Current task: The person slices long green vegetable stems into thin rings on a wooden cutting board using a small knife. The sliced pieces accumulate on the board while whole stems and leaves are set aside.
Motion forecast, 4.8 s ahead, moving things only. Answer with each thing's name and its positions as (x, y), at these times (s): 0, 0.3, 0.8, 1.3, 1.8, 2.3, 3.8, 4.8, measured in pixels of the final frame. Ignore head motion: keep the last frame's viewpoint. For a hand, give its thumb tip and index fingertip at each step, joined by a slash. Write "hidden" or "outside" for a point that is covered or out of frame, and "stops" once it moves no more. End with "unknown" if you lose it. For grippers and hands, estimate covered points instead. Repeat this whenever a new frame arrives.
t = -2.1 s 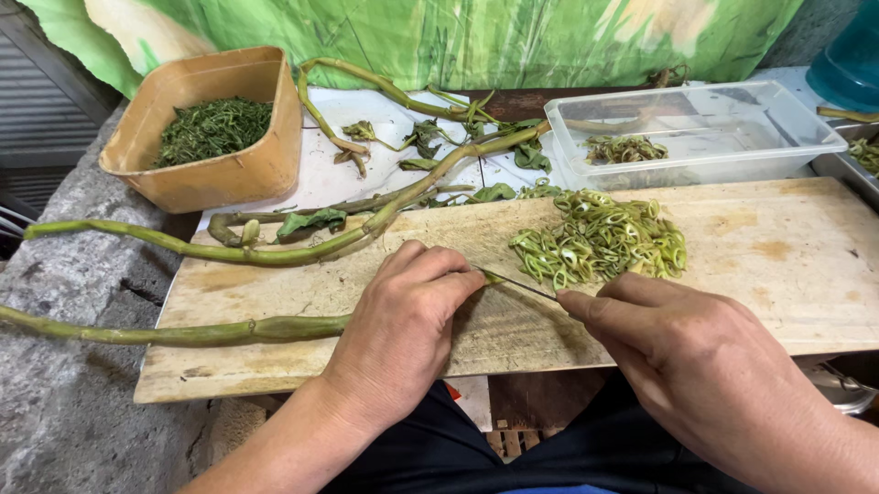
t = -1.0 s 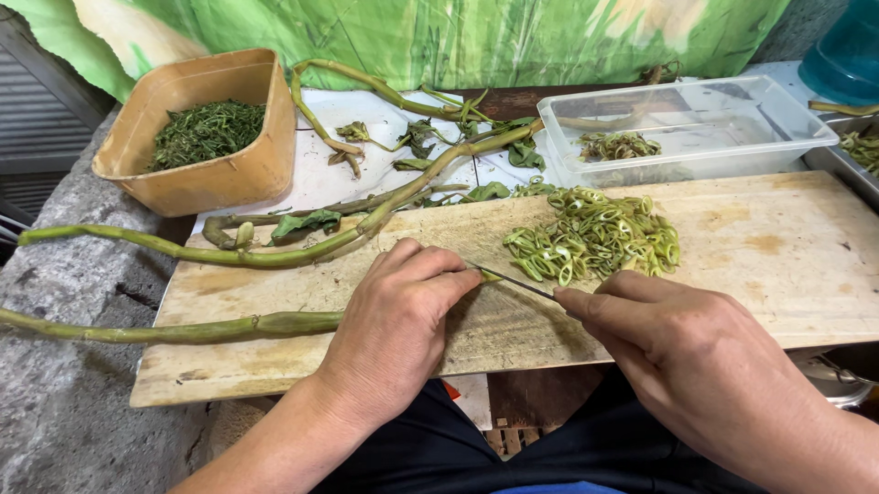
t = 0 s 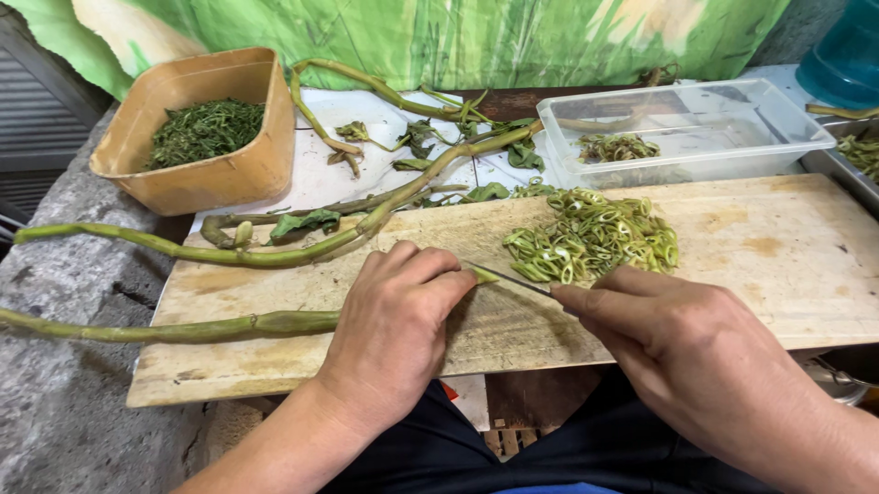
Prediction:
small knife: (530, 287) (536, 295) (523, 291) (534, 293) (526, 294) (553, 266) (552, 278) (528, 284)
left hand: (449, 300)/(469, 279) (443, 304)/(470, 286) (440, 310)/(473, 283) (444, 308)/(472, 283) (456, 303)/(475, 284) (439, 298)/(474, 275) (453, 292)/(475, 278) (427, 304)/(466, 280)
right hand: (605, 334)/(560, 291) (605, 343)/(560, 296) (583, 337)/(542, 292) (599, 339)/(560, 294) (579, 335)/(542, 298) (606, 302)/(580, 269) (622, 319)/(585, 282) (580, 320)/(549, 286)

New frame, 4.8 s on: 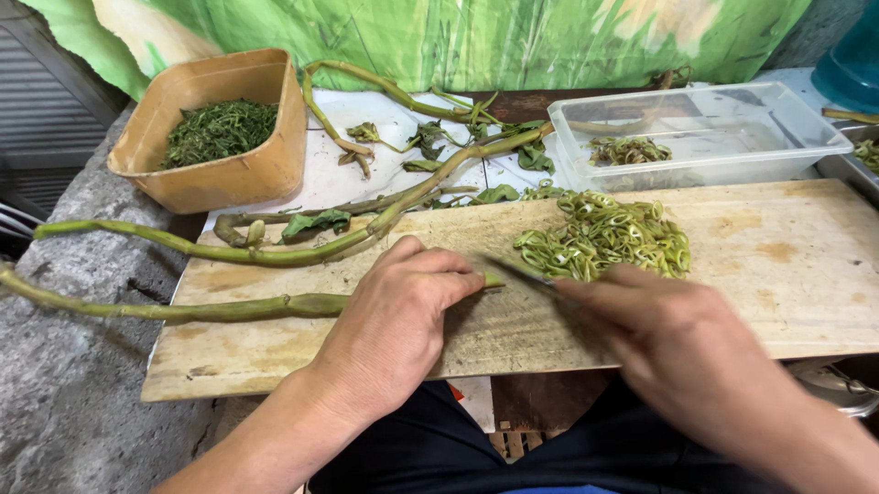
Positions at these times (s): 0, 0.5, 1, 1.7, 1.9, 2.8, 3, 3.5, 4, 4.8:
small knife: (538, 284) (549, 290) (530, 284) (546, 293) (530, 288) (548, 279) (551, 272) (559, 284) (565, 305) (557, 288)
long green vegetable stem: (247, 310) (255, 297) (259, 301) (257, 300) (255, 300) (268, 219) (283, 286) (281, 281) (272, 311) (270, 310)
left hand: (437, 302)/(476, 279) (456, 301)/(490, 278) (471, 303)/(495, 279) (469, 297)/(490, 281) (476, 299)/(491, 282) (476, 158)/(523, 145) (492, 274)/(507, 264) (492, 300)/(499, 293) stops
right hand: (591, 321)/(559, 286) (617, 340)/(578, 294) (581, 326)/(546, 288) (617, 345)/(571, 295) (581, 329)/(547, 291) (592, 308)/(565, 272) (596, 300)/(569, 269) (623, 329)/(592, 291) (635, 359)/(590, 308) (631, 333)/(576, 287)

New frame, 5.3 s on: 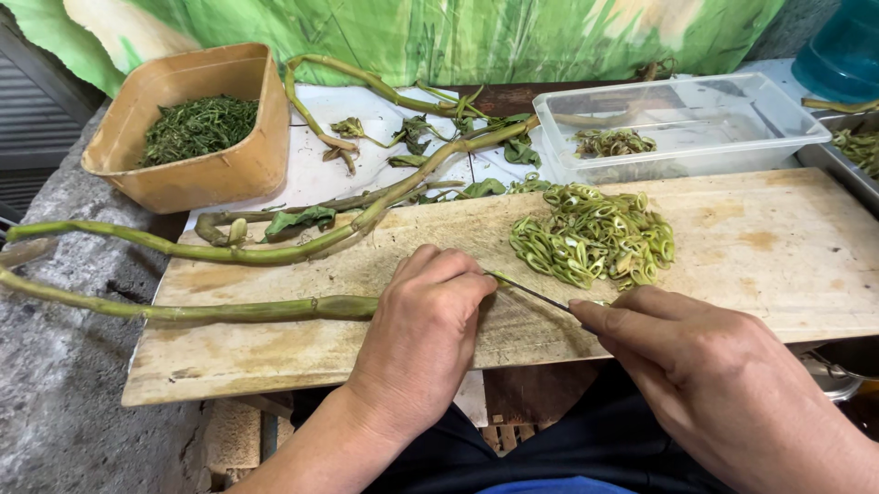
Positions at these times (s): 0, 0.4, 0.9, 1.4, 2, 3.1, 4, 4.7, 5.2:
small knife: (552, 303) (524, 287) (549, 286) (529, 289) (546, 292) (554, 289) (555, 274) (530, 284) (550, 269)
right hand: (620, 355)/(576, 306) (581, 329)/(536, 292) (619, 334)/(578, 289) (582, 328)/(543, 288) (617, 340)/(573, 295) (623, 334)/(579, 286) (619, 316)/(584, 279) (594, 325)/(545, 285) (606, 305)/(576, 269)

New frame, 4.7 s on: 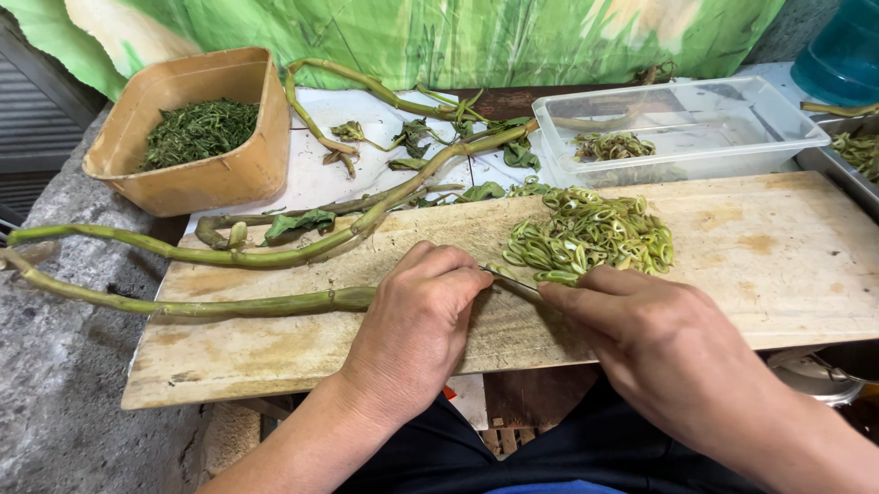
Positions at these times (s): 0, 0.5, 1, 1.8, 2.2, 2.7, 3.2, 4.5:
small knife: (527, 288) (547, 273) (545, 294) (545, 290) (520, 288) (542, 297) (516, 291) (558, 277)
left hand: (475, 297)/(490, 285) (476, 296)/(485, 286) (469, 297)/(484, 286) (480, 310)/(489, 293) (476, 311)/(491, 296) (459, 311)/(486, 288) (468, 312)/(488, 291) (467, 306)/(491, 291)
right hand: (591, 329)/(542, 289) (603, 309)/(573, 273) (616, 337)/(569, 294) (604, 328)/(573, 296) (589, 333)/(538, 289) (609, 339)/(566, 297) (582, 338)/(532, 292) (606, 313)/(580, 279)

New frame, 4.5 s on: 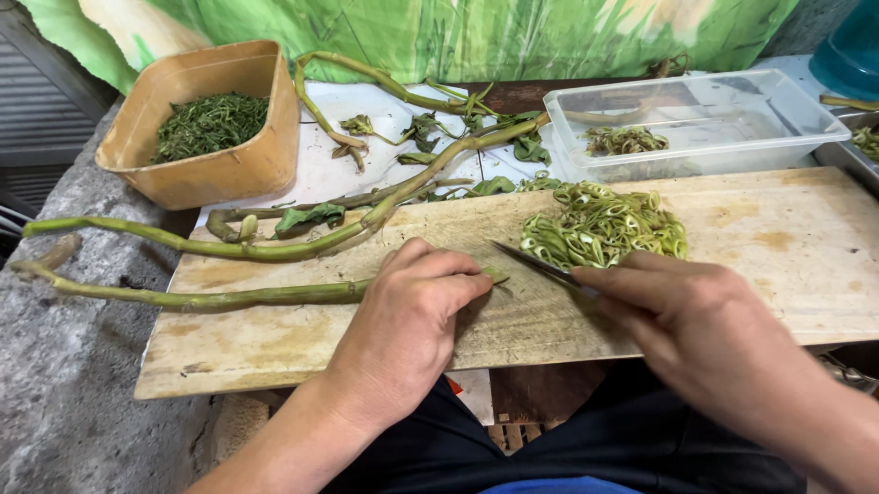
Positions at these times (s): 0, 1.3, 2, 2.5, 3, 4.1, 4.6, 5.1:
small knife: (556, 272) (558, 275) (529, 283) (547, 282) (541, 286) (540, 288) (548, 273) (530, 287)
left hand: (464, 300)/(489, 285) (460, 303)/(492, 281) (458, 305)/(491, 279) (449, 300)/(481, 287) (466, 295)/(486, 285) (463, 297)/(480, 296) (445, 299)/(480, 283) (452, 296)/(478, 284)
right hand: (605, 307)/(579, 273) (626, 318)/(588, 280) (598, 332)/(549, 282) (613, 324)/(579, 289) (612, 333)/(564, 287) (611, 338)/(561, 291) (612, 312)/(577, 279) (594, 332)/(549, 288)

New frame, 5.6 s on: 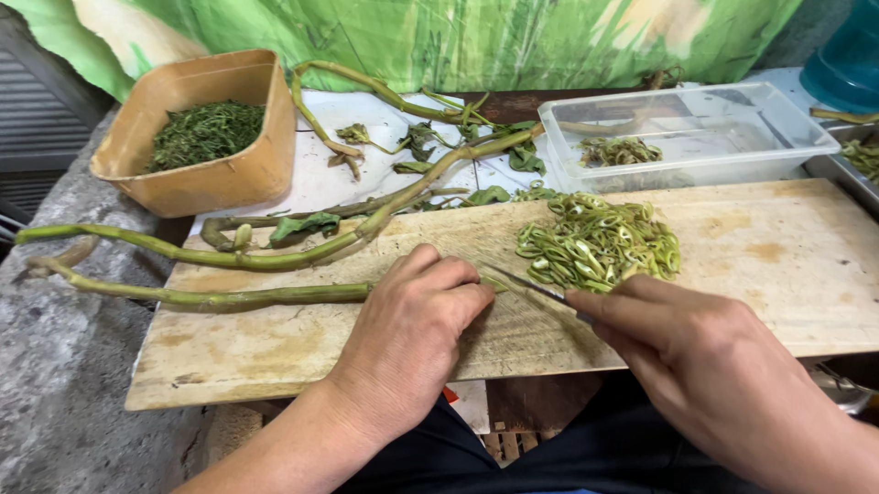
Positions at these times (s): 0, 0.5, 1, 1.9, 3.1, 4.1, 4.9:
small knife: (549, 294) (544, 307) (549, 294) (528, 292) (548, 287) (539, 287) (529, 291)
long green vegetable stem: (262, 296) (265, 298) (273, 295) (271, 299) (279, 297) (303, 292) (304, 290)
left hand: (455, 315)/(485, 297) (456, 317)/(489, 294) (469, 311)/(492, 293) (459, 312)/(491, 297) (478, 308)/(490, 292) (473, 300)/(489, 300) (463, 305)/(488, 301)
right hand: (615, 338)/(577, 294) (614, 360)/(566, 306) (617, 338)/(574, 292) (601, 350)/(548, 295) (611, 329)/(567, 289) (589, 327)/(558, 290) (593, 338)/(546, 288)

